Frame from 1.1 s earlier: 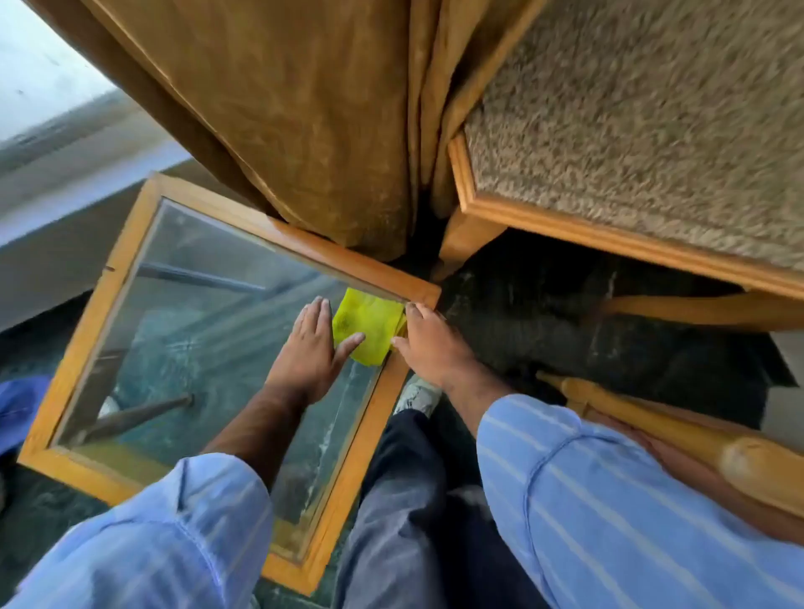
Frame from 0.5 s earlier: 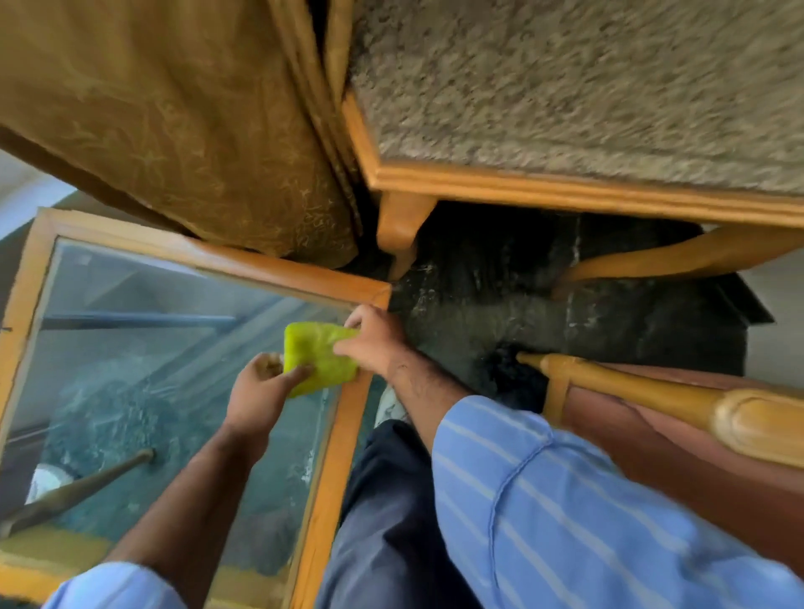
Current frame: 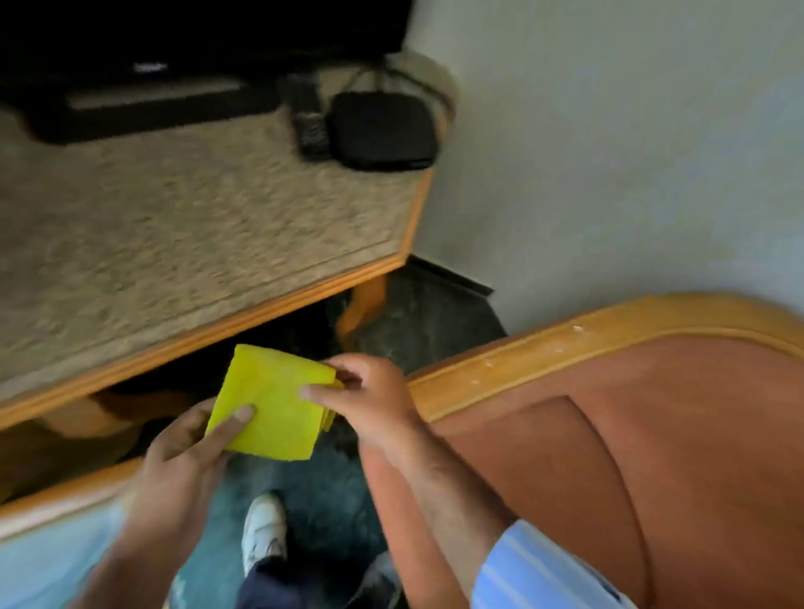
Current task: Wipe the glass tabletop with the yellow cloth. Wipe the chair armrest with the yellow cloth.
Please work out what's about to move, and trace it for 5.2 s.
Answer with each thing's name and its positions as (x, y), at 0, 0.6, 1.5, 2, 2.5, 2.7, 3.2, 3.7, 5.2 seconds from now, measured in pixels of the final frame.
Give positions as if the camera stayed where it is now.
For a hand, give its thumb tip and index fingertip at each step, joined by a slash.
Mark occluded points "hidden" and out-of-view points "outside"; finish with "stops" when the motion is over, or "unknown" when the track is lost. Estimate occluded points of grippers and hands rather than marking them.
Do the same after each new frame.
folded yellow cloth: (274, 402) (569, 340) (592, 324) (418, 401) (498, 367) (562, 335) (528, 352) (523, 368) outside
left hand: (255, 410)/(266, 398) (545, 320)/(542, 314) (604, 369)/(615, 319) (416, 459)/(440, 409) (512, 413)/(518, 360) (579, 379)/(586, 325) (535, 402)/(541, 348) (541, 331)/(517, 291) outside
right hand: (314, 389)/(322, 375) (603, 345)/(625, 353) (643, 303)/(649, 278) (644, 303)/(652, 279) (646, 304)/(653, 279) (645, 304)/(654, 279) (645, 304)/(653, 279) (646, 304)/(656, 280) outside

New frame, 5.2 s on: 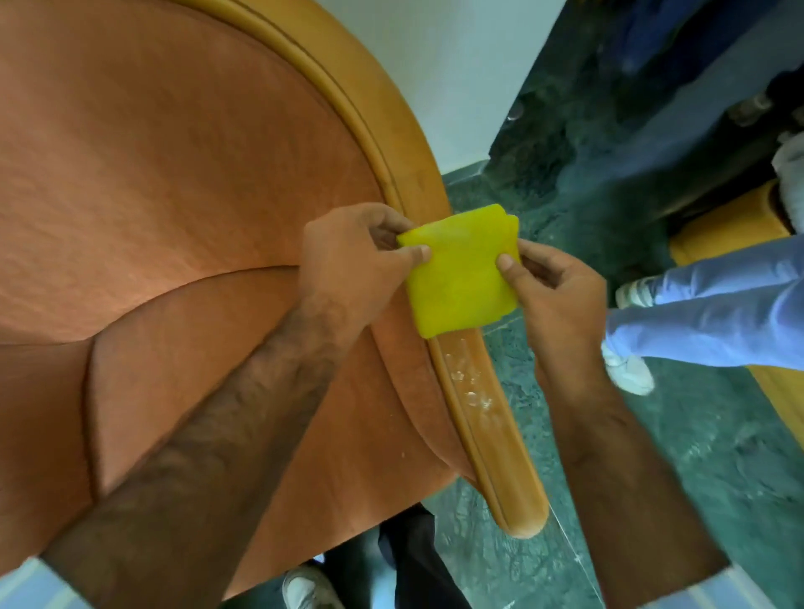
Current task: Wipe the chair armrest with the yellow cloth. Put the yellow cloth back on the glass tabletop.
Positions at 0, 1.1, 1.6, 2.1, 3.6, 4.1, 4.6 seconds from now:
folded yellow cloth: (461, 270) (448, 268) (507, 445) (434, 229) (42, 470) outside outside
left hand: (427, 248)/(413, 230) (406, 187)/(412, 110) (406, 185)/(407, 106) (406, 184)/(408, 110) outside outside outside
right hand: (501, 259)/(508, 239) (418, 277)/(455, 225) (471, 457)/(499, 401) (403, 223)/(450, 177) (40, 483)/(53, 445) outside outside

